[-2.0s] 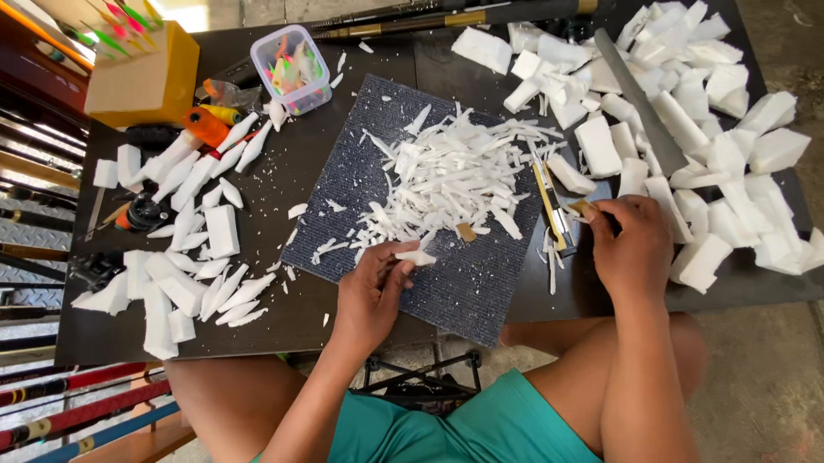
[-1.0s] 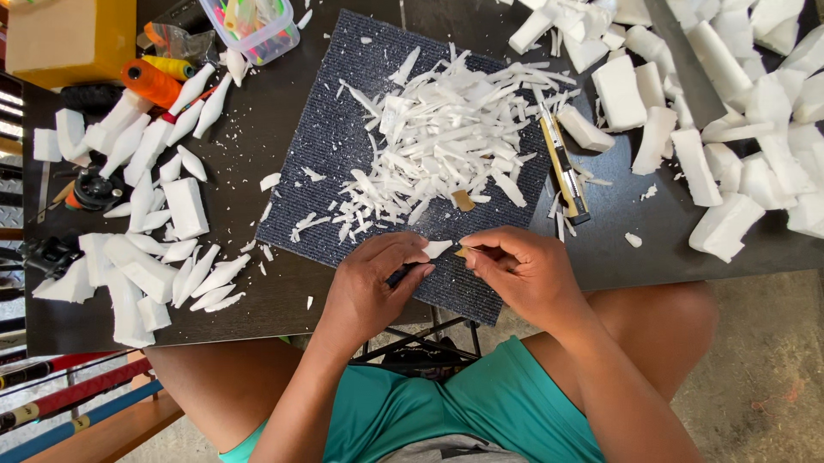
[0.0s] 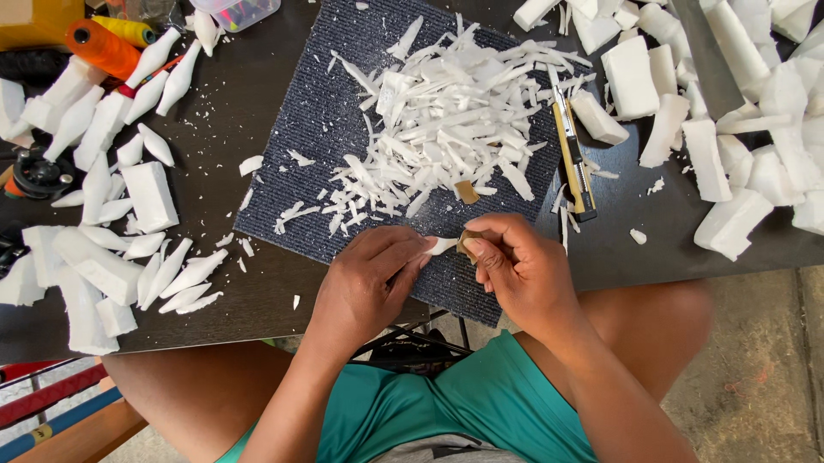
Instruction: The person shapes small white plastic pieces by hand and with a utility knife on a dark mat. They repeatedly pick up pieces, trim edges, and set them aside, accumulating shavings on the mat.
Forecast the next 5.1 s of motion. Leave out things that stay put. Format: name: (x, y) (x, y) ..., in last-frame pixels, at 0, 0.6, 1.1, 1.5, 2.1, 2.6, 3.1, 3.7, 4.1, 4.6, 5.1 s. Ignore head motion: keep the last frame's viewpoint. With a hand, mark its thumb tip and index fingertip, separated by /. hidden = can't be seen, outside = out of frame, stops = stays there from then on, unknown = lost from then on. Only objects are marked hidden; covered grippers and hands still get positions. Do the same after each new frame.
small brown sandpaper scrap: (467, 243) (452, 246) (444, 241) (457, 233) hidden hidden hidden hidden (463, 215) hidden hidden
left hand: (427, 257)/(434, 251) (424, 257)/(421, 245) (423, 252)/(412, 250) (427, 258)/(419, 242) (424, 255)/(418, 246) (426, 258)/(420, 249) (426, 258)/(418, 251) (426, 257)/(422, 248) (425, 260)/(420, 251) (426, 253)/(425, 239) (424, 256)/(418, 247)
right hand: (477, 238)/(471, 228) (471, 270)/(450, 230) (455, 248)/(442, 228) (470, 238)/(458, 217) (466, 240)/(447, 223) (469, 230)/(450, 220) (469, 236)/(450, 224) (463, 243)/(441, 231) (478, 223)/(461, 210) (457, 240)/(439, 233) (470, 233)/(446, 215)

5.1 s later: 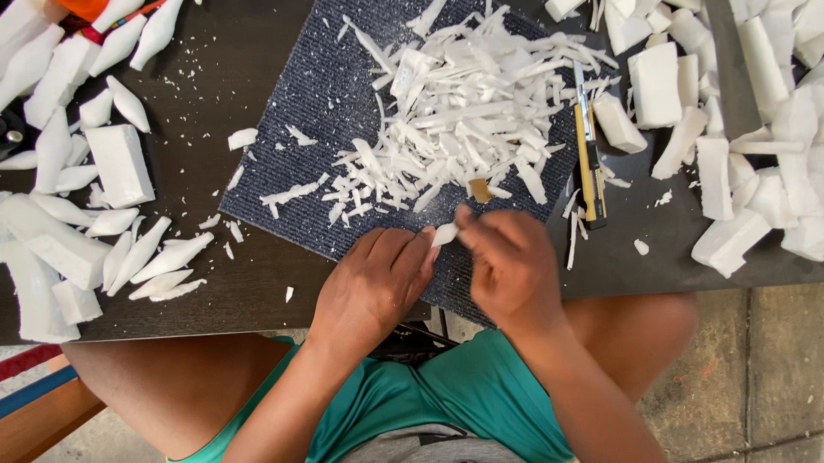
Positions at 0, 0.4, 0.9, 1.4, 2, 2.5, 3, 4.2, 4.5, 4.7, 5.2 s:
small white spindle-shaped foam piece: (443, 234) (439, 235) (438, 236) (441, 234) (442, 233) (441, 234) (443, 237) (430, 247) (426, 244) stops
right hand: (477, 234)/(456, 214) (466, 235)/(446, 221) (459, 240)/(443, 227) (474, 228)/(455, 217) (475, 234)/(454, 219) (472, 239)/(449, 225) (471, 226)/(459, 211) (449, 244)/(439, 226) (434, 253)/(422, 240) (441, 255)/(424, 243) (435, 258)/(421, 240)

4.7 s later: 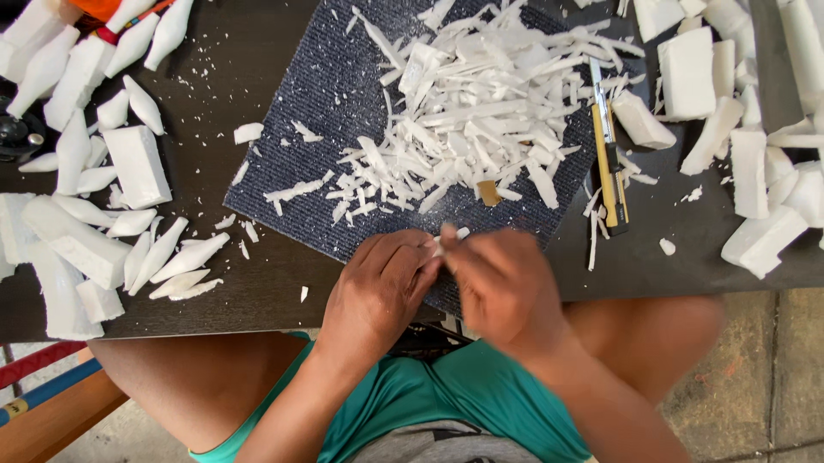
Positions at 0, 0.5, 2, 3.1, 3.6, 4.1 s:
small white spindle-shaped foam piece: (439, 244) (438, 243) (447, 243) (449, 243) (393, 237) (436, 260)
small brown sandpaper scrap: hidden hidden (464, 226) (483, 219) (491, 227) (466, 247)
left hand: (444, 253)/(431, 251) (441, 250)/(426, 253) (441, 256)/(441, 250) (448, 256)/(442, 241) (385, 251)/(397, 221) (439, 271)/(438, 245)
right hand: (456, 257)/(439, 244) (450, 260)/(435, 242) (479, 232)/(465, 216) (499, 231)/(484, 210) (506, 242)/(489, 221) (480, 266)/(470, 249)

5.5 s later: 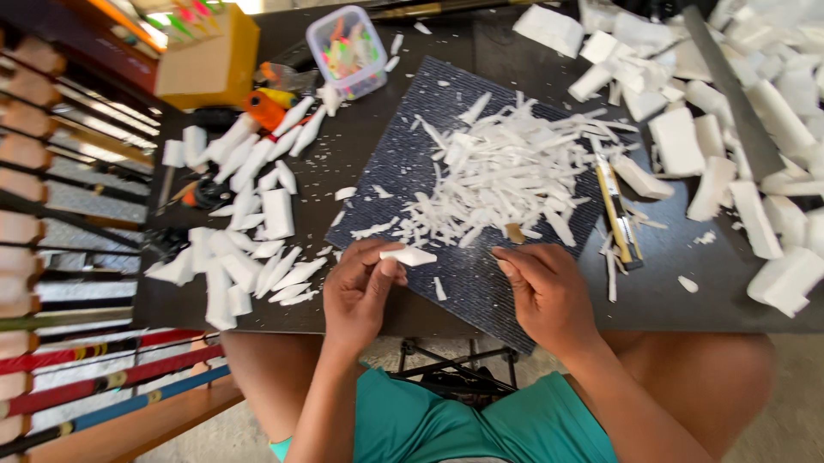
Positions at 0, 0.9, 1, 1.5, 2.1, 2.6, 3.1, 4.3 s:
small white spindle-shaped foam piece: (408, 256) (329, 224) (331, 231) (346, 247) (484, 271) stops
left hand: (390, 260)/(399, 253) (315, 214)/(306, 220) (320, 216)/(307, 227) (333, 223)/(322, 239) (489, 250)/(465, 240) (485, 280)/(473, 266) stops
right hand: (508, 267)/(495, 256) (504, 264)/(492, 250) (503, 266)/(492, 251) (503, 266)/(491, 253) (520, 259)/(510, 243) (497, 270)/(488, 254) (499, 276)/(489, 274) (505, 270)/(492, 270)

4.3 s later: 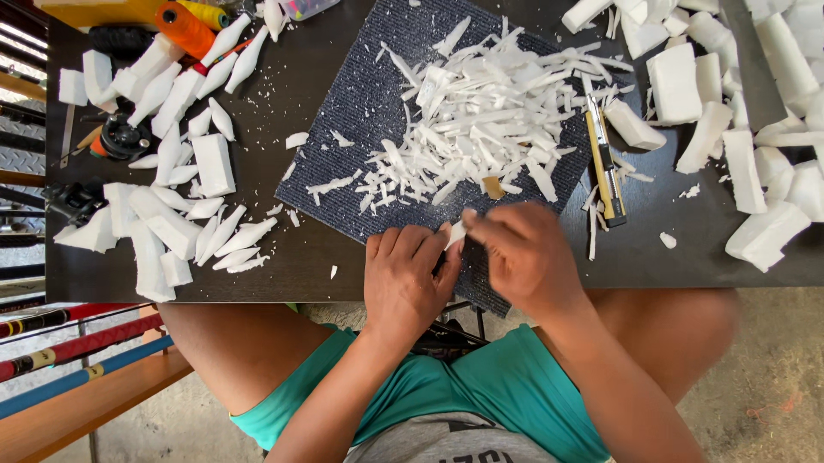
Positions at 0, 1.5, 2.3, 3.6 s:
small white spindle-shaped foam piece: (456, 234) (455, 237) (236, 90) (243, 98)
small brown sandpaper scrap: hidden (478, 213) (489, 195) hidden
left hand: (457, 241)/(449, 233) (454, 252)/(448, 230) (245, 110)/(224, 102) unknown
right hand: (484, 231)/(470, 231) (485, 222)/(484, 207) (486, 229)/(482, 202) unknown

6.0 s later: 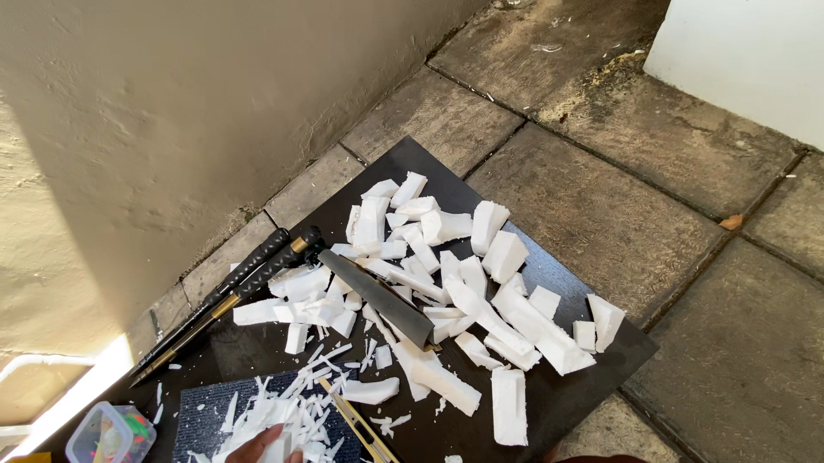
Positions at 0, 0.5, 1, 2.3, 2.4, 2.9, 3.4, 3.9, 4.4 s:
yellow utility knife: (358, 424) (358, 424) (358, 424) (411, 432) (413, 428) outside outside outside outside
rectangular white foam block: hidden (311, 432) (356, 366) hidden hidden (317, 418) stops
wedge-shaped white foam chunk: (505, 256) (505, 256) (505, 256) (474, 239) (453, 280) outside outside outside outside

